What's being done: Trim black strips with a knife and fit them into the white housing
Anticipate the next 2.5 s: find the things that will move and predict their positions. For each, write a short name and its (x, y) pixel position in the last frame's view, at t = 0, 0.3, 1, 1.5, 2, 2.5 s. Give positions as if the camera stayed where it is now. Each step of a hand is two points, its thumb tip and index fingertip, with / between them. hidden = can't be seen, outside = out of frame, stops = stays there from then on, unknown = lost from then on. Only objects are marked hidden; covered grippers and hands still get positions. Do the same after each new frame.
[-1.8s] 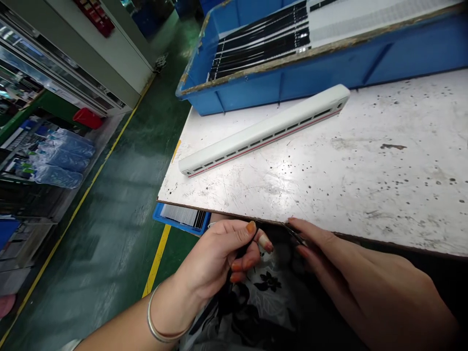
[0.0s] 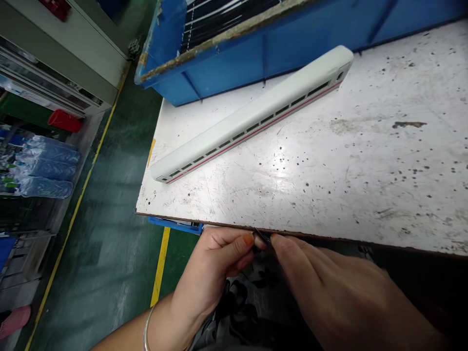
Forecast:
black plastic strip: (257, 237) (256, 239) (240, 272) (237, 277) (223, 266) hidden
trimming knife: hidden hidden (301, 253) (317, 289) (312, 284) (319, 273)
left hand: (257, 234)/(244, 267) (256, 233)/(239, 267) (263, 256)/(263, 268) (267, 275)/(285, 273) (255, 266)/(273, 266) unknown

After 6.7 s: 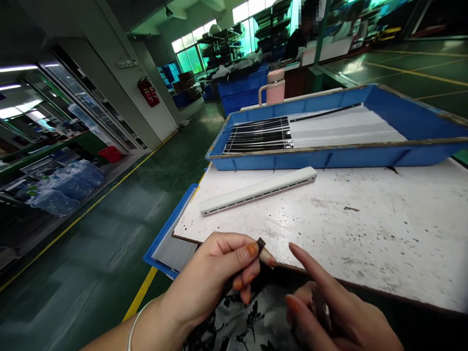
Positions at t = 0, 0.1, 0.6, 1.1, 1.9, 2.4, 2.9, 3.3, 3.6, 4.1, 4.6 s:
black plastic strip: (234, 276) (243, 290) (247, 288) (250, 287) (254, 301) (255, 290) (264, 270) (265, 269) (264, 269) (265, 270) (233, 295)
trimming knife: (319, 307) (312, 319) (322, 324) (328, 323) (287, 284) (277, 274) (279, 273) (279, 276) (279, 276) (277, 275) (289, 281)
left hand: (262, 242)/(278, 265) (270, 254)/(285, 284) (271, 256)/(280, 289) (270, 260)/(283, 276) (271, 273)/(276, 287) (268, 268)/(268, 286) (267, 268)/(266, 288) (266, 268)/(270, 285) (266, 269)/(272, 281) (265, 268)/(269, 284) (255, 259)/(263, 281)
right hand: (293, 296)/(291, 245) (288, 298)/(284, 246) (301, 302)/(281, 268) (304, 302)/(284, 284) (290, 286)/(305, 323) (279, 273)/(293, 305) (279, 274)/(290, 301) (276, 278)/(288, 303) (274, 282)/(288, 304) (274, 281)/(288, 305) (277, 278)/(281, 291)

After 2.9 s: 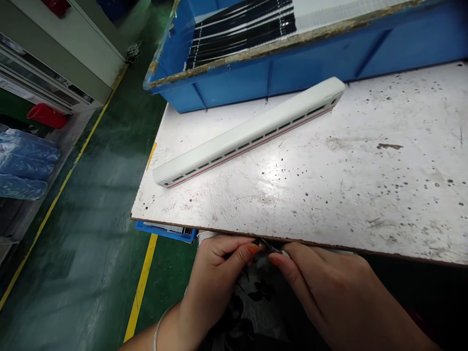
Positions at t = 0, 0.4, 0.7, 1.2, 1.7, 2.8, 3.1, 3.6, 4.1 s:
black plastic strip: (256, 245) (257, 243) (256, 244) (257, 245) (214, 299) outside outside (275, 340) outside
trimming knife: (276, 250) (275, 250) (275, 249) (273, 248) (293, 267) outside outside (319, 349) outside
left hand: (260, 244)/(259, 265) (259, 243)/(264, 263) (258, 244)/(266, 258) (257, 243)/(263, 262) (241, 244)/(256, 268) (245, 304)/outside (251, 313)/outside (282, 332)/outside outside
right hand: (277, 256)/(291, 281) (273, 256)/(287, 278) (270, 261)/(287, 279) (269, 260)/(286, 280) (276, 271)/(280, 275) outside/(254, 310) outside/(276, 327) outside/(304, 350) outside

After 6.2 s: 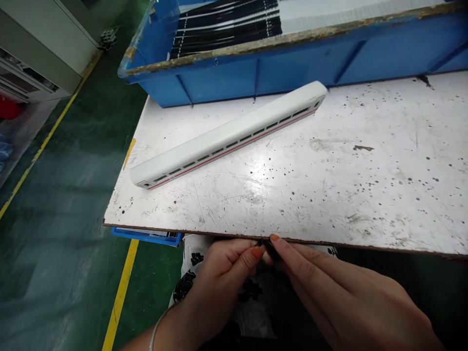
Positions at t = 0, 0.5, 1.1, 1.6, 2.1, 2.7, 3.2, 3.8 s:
trimming knife: (273, 253) (283, 252) (273, 251) (272, 248) stops
left hand: (265, 246)/(257, 283) (268, 246)/(273, 275) (269, 246)/(271, 275) (269, 247)/(279, 273) (267, 245)/(280, 266) (268, 246)/(279, 269) (266, 245)/(280, 263) (268, 244)/(283, 261)
right hand: (298, 280)/(270, 242) (301, 271)/(281, 232) (298, 286)/(278, 256) (296, 292)/(273, 256) (298, 278)/(273, 252) (289, 279)/(269, 251) (299, 267)/(270, 244) (296, 270)/(270, 245)

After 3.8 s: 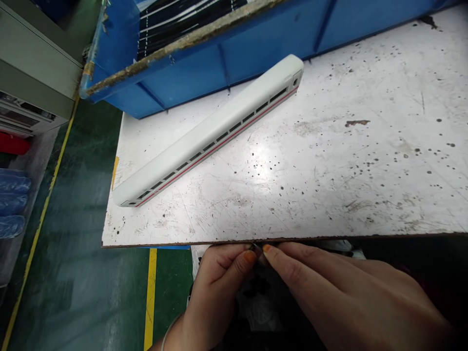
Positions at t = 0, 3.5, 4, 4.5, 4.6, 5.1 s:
left hand: (261, 247)/(279, 263) (261, 250)/(262, 284) (261, 249)/(264, 277) (260, 249)/(251, 287) (260, 250)/(256, 282) (261, 249)/(252, 287)
right hand: (291, 275)/(262, 249) (292, 283)/(260, 255) (286, 281)/(258, 253) (289, 291)/(266, 269) (287, 287)/(263, 262) (289, 291)/(270, 275)

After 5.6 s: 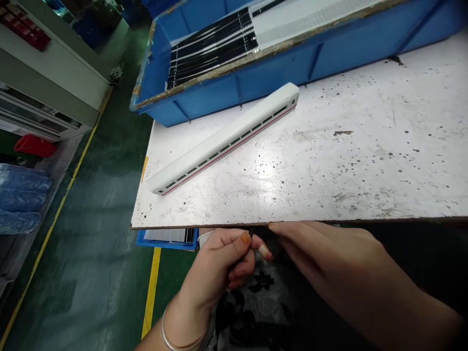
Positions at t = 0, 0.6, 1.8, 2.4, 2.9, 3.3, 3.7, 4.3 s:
black plastic strip: (235, 265) (222, 321) (273, 350) (273, 344) (271, 326) (271, 321) (270, 322) (266, 322)
trimming knife: (284, 240) (292, 264) outside (286, 340) (283, 333) (281, 327) (281, 329) outside
left hand: (253, 230)/(271, 255) (242, 251)/(271, 294) outside outside (289, 343)/outside (292, 342)/outside (286, 337)/outside (274, 323)/outside
right hand: (290, 244)/(272, 240) (297, 261)/(272, 250) outside/(270, 339) outside/(280, 342) outside/(285, 347) (262, 344)/outside outside/(279, 328) outside

